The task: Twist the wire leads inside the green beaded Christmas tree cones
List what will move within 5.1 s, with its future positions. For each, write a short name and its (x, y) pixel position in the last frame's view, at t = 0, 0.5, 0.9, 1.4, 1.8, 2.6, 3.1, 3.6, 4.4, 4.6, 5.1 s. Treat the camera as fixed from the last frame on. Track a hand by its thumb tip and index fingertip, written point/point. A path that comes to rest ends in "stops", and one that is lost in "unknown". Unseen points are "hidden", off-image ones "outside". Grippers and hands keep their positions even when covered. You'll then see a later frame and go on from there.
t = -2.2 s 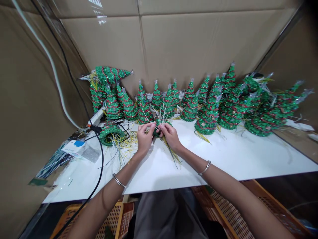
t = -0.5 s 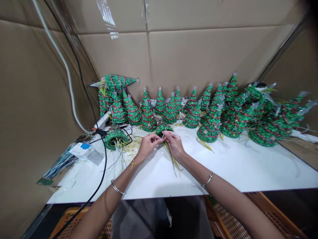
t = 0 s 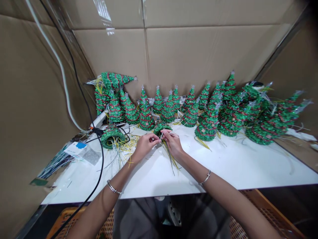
bunch of white wire leads: (161, 137) (159, 138) (158, 138) (158, 136) (158, 136) (158, 133) (156, 133) (155, 134) (154, 135) (154, 135) (158, 134)
left hand: (161, 140)/(159, 140) (158, 134)/(158, 135) (156, 132)/(156, 133) (157, 133)/(158, 133) (157, 133)/(158, 133) (156, 132)/(157, 132) (154, 129)/(154, 130) (152, 128)/(153, 129) (148, 126)/(148, 127) (149, 127)/(149, 128) (157, 133)/(158, 134)
right hand: (163, 131)/(161, 132) (160, 135)/(158, 138) (157, 138)/(156, 139) (159, 136)/(157, 140) (159, 136)/(158, 141) (158, 135)/(161, 142) (159, 132)/(157, 132) (159, 136)/(154, 130) (160, 133)/(158, 132) (163, 129)/(159, 131) (158, 134)/(157, 139)

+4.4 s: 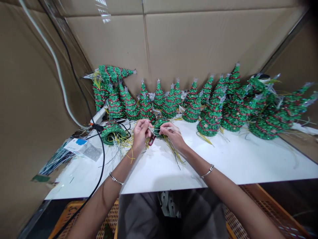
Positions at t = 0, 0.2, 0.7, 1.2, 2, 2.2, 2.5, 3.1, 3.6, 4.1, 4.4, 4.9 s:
left hand: (149, 121)/(149, 122) (151, 122)/(150, 124) (158, 128)/(160, 129) (157, 126)/(158, 126) (155, 124)/(155, 124) (155, 123)/(155, 124) (155, 123)/(155, 125) (158, 127)/(159, 128) (158, 127)/(159, 128) (155, 124)/(156, 125) stops
right hand: (162, 128)/(160, 128) (165, 125)/(161, 127) (160, 129)/(159, 135) (161, 127)/(160, 129) (160, 132)/(155, 127) (160, 132)/(155, 127) (160, 132)/(155, 127) (160, 129)/(157, 132) (161, 128)/(159, 131) (161, 128)/(159, 127) (161, 129)/(156, 126) (161, 130)/(156, 126)

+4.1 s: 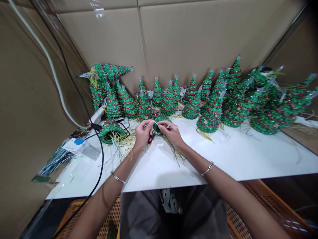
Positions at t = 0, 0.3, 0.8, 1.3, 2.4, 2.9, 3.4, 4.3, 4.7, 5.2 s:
right hand: (159, 125)/(157, 125) (159, 127)/(155, 123) (159, 128)/(154, 124) (160, 126)/(157, 123) (159, 126)/(157, 124) (159, 129)/(154, 124) (159, 131)/(153, 123) (161, 125)/(157, 125) (158, 127)/(157, 133) (159, 125)/(158, 129)

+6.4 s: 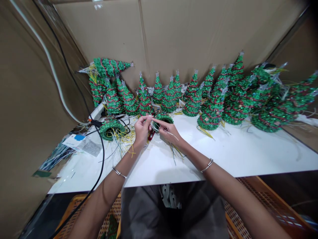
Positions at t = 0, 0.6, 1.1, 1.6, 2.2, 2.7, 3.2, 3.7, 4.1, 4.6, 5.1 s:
left hand: (151, 116)/(152, 118) (152, 117)/(153, 118) (149, 115)/(150, 118) (157, 120)/(158, 121) (155, 118)/(156, 120) (157, 119)/(158, 121) unknown
right hand: (161, 130)/(153, 119) (161, 130)/(153, 120) (159, 125)/(155, 123) (158, 124)/(156, 127) (161, 122)/(161, 122) (159, 124)/(157, 123) (161, 122)/(159, 121) (161, 121)/(160, 122) (162, 120)/(162, 121) (161, 127)/(155, 123) (162, 130)/(153, 122)

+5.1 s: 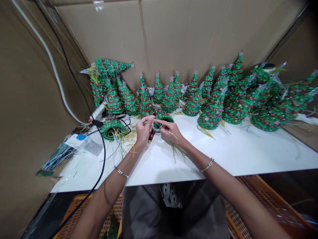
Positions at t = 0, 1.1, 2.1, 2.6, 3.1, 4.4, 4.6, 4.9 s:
left hand: (154, 116)/(154, 118) (160, 120)/(160, 123) (158, 118)/(158, 121) (156, 118)/(157, 120) (160, 120)/(161, 122) unknown
right hand: (163, 129)/(154, 121) (161, 123)/(158, 125) (160, 124)/(159, 124) (162, 122)/(160, 122) (160, 124)/(163, 132) (161, 128)/(156, 122) stops

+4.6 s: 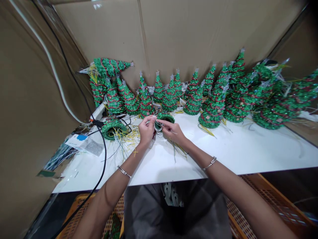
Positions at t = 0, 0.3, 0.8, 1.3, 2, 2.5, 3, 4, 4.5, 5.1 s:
left hand: (154, 117)/(156, 119) (157, 117)/(157, 120) (154, 117)/(155, 119) (161, 119)/(161, 121) (159, 118)/(159, 121) (158, 118)/(159, 121) (159, 118)/(159, 121) (155, 117)/(156, 120) (155, 117)/(156, 120) (159, 119)/(159, 122)
right hand: (163, 128)/(157, 121) (163, 128)/(157, 121) (164, 122)/(161, 122) (161, 124)/(160, 127) (161, 123)/(160, 123) (161, 124)/(158, 123) stops

